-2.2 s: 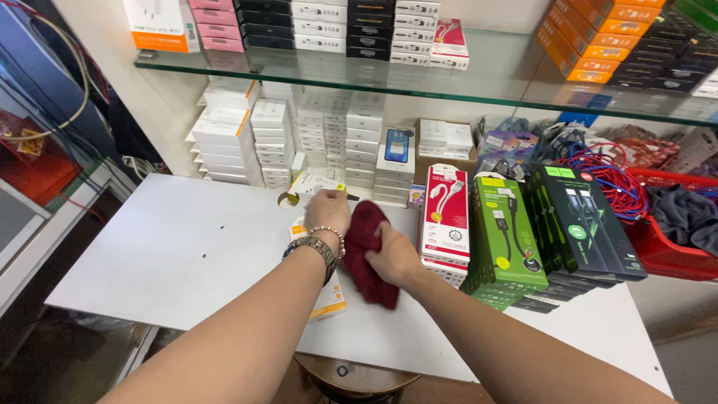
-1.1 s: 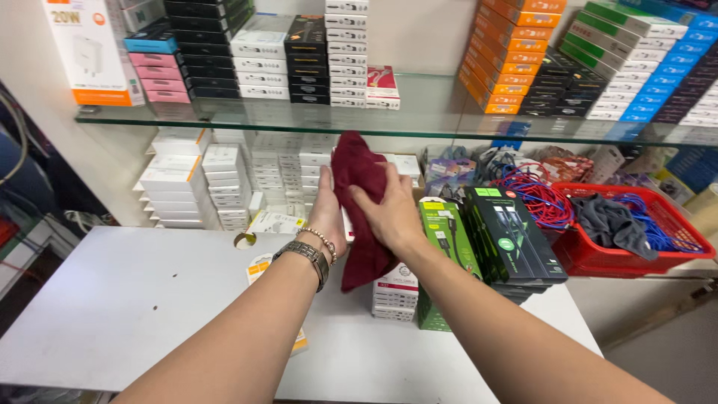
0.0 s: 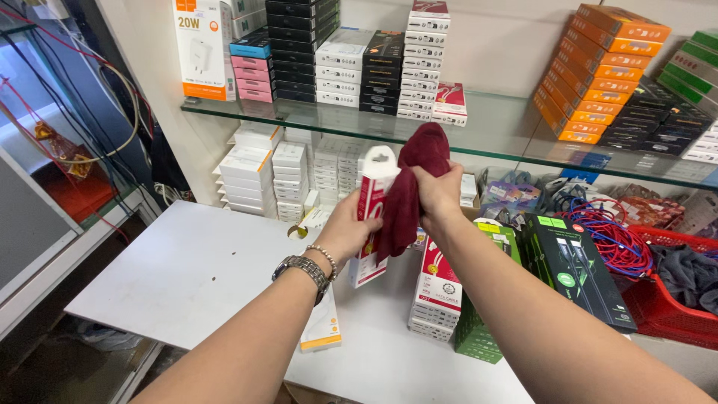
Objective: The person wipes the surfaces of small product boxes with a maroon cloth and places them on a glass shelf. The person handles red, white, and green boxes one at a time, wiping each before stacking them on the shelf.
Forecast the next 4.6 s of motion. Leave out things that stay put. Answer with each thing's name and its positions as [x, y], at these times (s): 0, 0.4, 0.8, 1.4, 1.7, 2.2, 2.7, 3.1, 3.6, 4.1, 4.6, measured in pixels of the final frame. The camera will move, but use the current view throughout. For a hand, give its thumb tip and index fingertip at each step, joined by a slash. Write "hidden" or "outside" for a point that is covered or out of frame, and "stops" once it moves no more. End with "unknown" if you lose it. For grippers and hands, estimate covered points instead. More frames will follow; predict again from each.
maroon cloth: [411, 185] [377, 301] [376, 309] [376, 309] [376, 309] [376, 309] [376, 309] [376, 309] [388, 295] [346, 205] [376, 172]
red and white cable box: [374, 215] [325, 206] [433, 115] [460, 85] stops
red and white cable box: [440, 275] [440, 275] [440, 275] [440, 275] [440, 275] [440, 275] [450, 224] [461, 235] [314, 211] [308, 154] [351, 159]
left hand: [376, 218]/[376, 192] [329, 205]/[315, 188] [405, 131]/[390, 110] [457, 130]/[448, 109] [453, 142]/[444, 109] [428, 128]/[431, 123] [436, 242]/[420, 256] [433, 248]/[429, 253] [307, 207]/[311, 209] [320, 163]/[346, 171] [358, 180]/[362, 170]
right hand: [408, 166]/[435, 158] [369, 256]/[378, 239] [433, 178]/[432, 165] [460, 111]/[472, 102] [458, 115]/[468, 101] [454, 118]/[471, 101] [441, 202]/[447, 207] [451, 216]/[448, 222] [370, 314]/[366, 272] [332, 188]/[351, 166] [372, 160]/[393, 136]

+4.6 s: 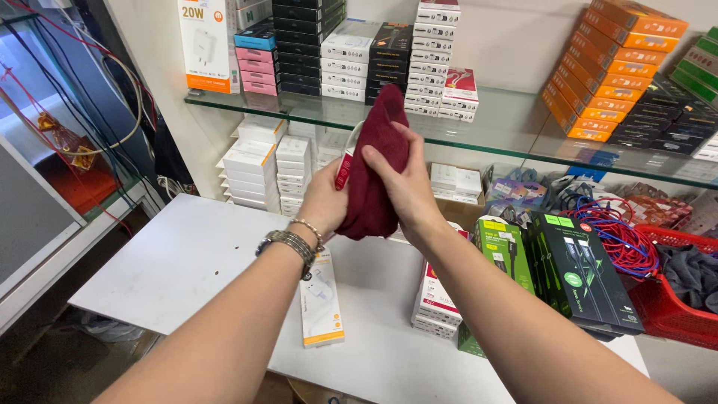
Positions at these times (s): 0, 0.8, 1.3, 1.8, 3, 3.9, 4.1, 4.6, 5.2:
maroon cloth: [376, 168] [385, 196] [374, 220] [372, 229] [371, 282] [378, 298] stops
red and white cable box: [347, 166] [348, 216] [336, 201] [337, 186] [302, 219] [464, 112] [466, 89] [465, 75] [464, 75]
left hand: [357, 177]/[361, 167] [360, 162]/[338, 142] [317, 138]/[296, 143] [331, 143]/[303, 155] [266, 181]/[255, 188] [424, 146]/[422, 143] [441, 121]/[439, 117] [446, 103]/[439, 107] [458, 118]/[458, 128]
right hand: [371, 158]/[393, 133] [386, 130]/[361, 141] [357, 153]/[325, 169] [353, 160]/[331, 175] [359, 290]/[371, 255] [464, 141]/[481, 130] [474, 102]/[479, 105] [467, 106]/[473, 91] [484, 112]/[505, 95]

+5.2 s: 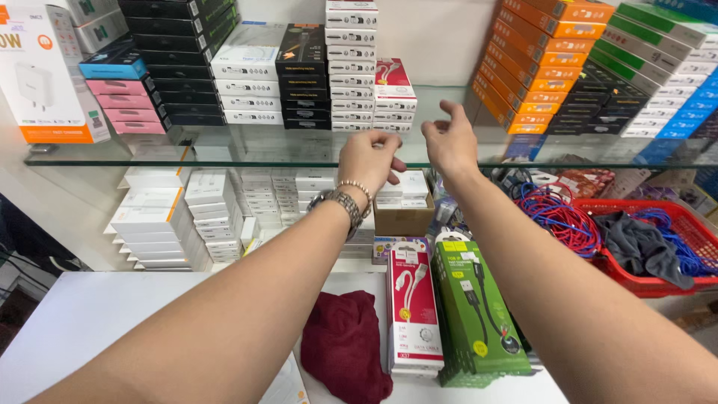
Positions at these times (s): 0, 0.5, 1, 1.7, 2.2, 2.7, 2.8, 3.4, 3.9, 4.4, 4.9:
maroon cloth: [344, 345] [344, 345] [344, 345] [350, 334] [320, 259] [353, 198] [355, 191] [348, 187] [325, 249] [343, 318] [343, 318]
red and white cable box: [414, 306] [414, 306] [414, 311] [231, 291] [263, 237] [315, 291] [314, 272] [308, 248] [240, 270] [276, 275] [357, 204]
left hand: [397, 139]/[399, 148] [410, 289]/[391, 291] [410, 308]/[392, 313] [194, 257]/[241, 259] [249, 221]/[289, 211] [329, 283]/[332, 237] [325, 284]/[329, 241] [308, 223]/[307, 216] [202, 267]/[225, 271] [267, 263]/[243, 248] [353, 217]/[335, 213]
right hand: [424, 125]/[444, 102] [431, 244]/[433, 232] [412, 257]/[413, 246] [339, 366]/[328, 318] [303, 290]/[316, 259] [338, 211]/[353, 186] [341, 205]/[349, 186] [337, 201]/[337, 185] [304, 294]/[333, 253] [327, 269]/[320, 276] [374, 247]/[370, 229]

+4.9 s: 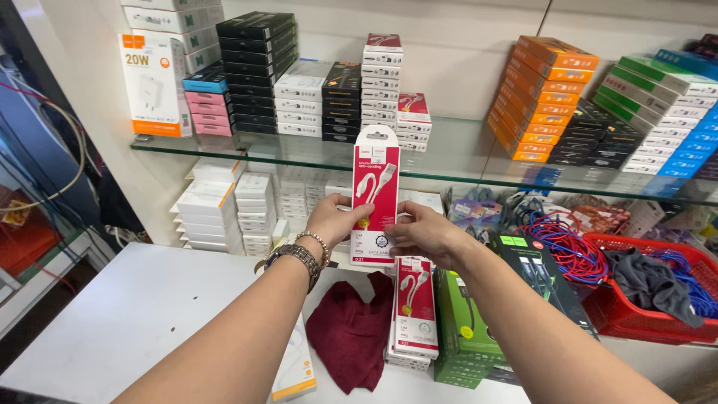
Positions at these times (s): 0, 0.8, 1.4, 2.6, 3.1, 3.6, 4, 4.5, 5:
red and white cable box: [375, 196] [431, 84] [419, 92] [416, 85] [412, 97] stops
left hand: [371, 207]/[357, 206] [415, 134]/[397, 120] [414, 123]/[405, 119] [408, 111]/[403, 110] [347, 30]/[341, 44] [371, 53]/[372, 66] [375, 57]/[372, 73] [355, 81]/[368, 94] [405, 276]/[399, 287]
right hand: [385, 230]/[384, 219] [441, 125]/[449, 107] [422, 121]/[434, 107] [426, 112]/[429, 94] [407, 53]/[414, 55] [401, 64]/[398, 64] [403, 64]/[390, 77] [442, 84]/[430, 95] [424, 257]/[428, 265]

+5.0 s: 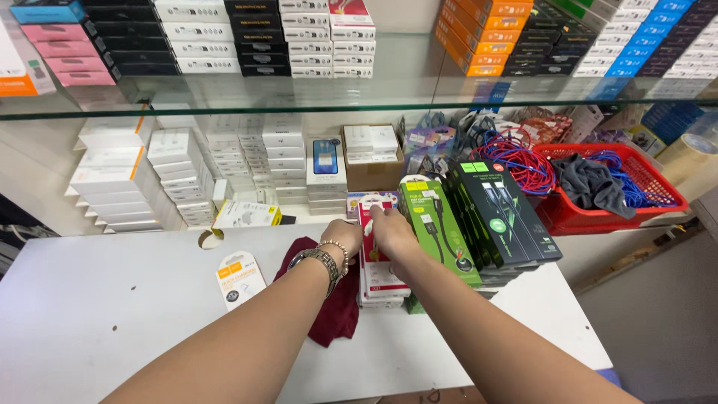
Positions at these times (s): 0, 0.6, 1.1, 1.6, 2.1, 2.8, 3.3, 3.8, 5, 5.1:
maroon cloth: [328, 301] [328, 301] [308, 263] [309, 244] [303, 185] [326, 202] [315, 230] [322, 283] stops
red and white cable box: [381, 249] [295, 230] [220, 267] [217, 206] [268, 252] [254, 230] [253, 249] [265, 227] outside outside
left hand: [359, 227]/[354, 239] [297, 227]/[298, 225] [206, 241]/[226, 239] [204, 174]/[230, 178] [286, 236]/[284, 202] [227, 218]/[234, 215] [230, 229]/[248, 227] [261, 214]/[235, 188] [326, 26]/[311, 21] [317, 32]/[300, 31]
right hand: [377, 208]/[382, 213] [336, 214]/[334, 209] [297, 261]/[310, 229] [291, 254]/[300, 220] [279, 177]/[305, 158] [302, 206]/[333, 185] [294, 235]/[327, 201] [306, 223]/[300, 225] [370, 6]/[370, 9] [361, 5]/[368, 6]

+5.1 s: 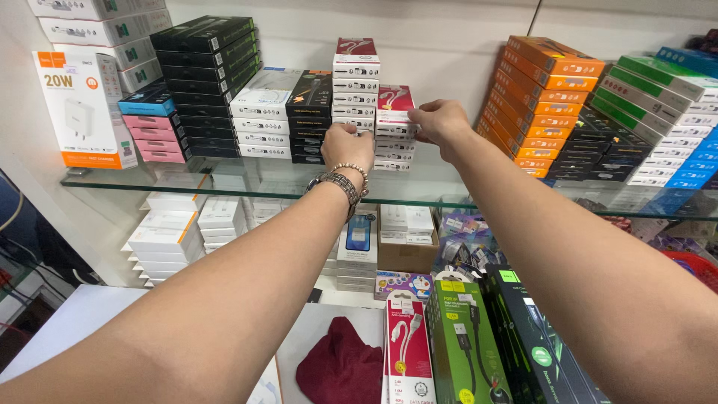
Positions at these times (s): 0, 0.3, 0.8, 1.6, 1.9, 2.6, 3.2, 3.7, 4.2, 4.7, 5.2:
maroon cloth: [339, 365] [339, 365] [339, 365] [342, 356] [401, 305] [355, 342] [360, 255] [328, 286] [319, 303] outside outside
red and white cable box: [407, 350] [407, 350] [407, 350] [407, 350] [411, 374] [348, 305] [309, 330] [294, 288] [287, 301] [285, 319] [347, 280]
left hand: [367, 134]/[353, 132] [380, 142]/[382, 132] [365, 171]/[372, 169] [288, 309]/[290, 312] [391, 348]/[372, 335] [321, 289]/[345, 307] [329, 320]/[332, 279] [289, 251]/[295, 241] [277, 286]/[289, 281] [291, 296]/[287, 288] [349, 271]/[341, 237]
right hand: [408, 114]/[416, 113] [394, 134]/[407, 111] [416, 160]/[436, 143] [334, 368]/[335, 321] [396, 312]/[408, 267] [340, 342]/[360, 293] [346, 245]/[364, 224] [321, 274]/[336, 247] [313, 287]/[344, 256] [342, 344]/[347, 342] [377, 299]/[372, 281]

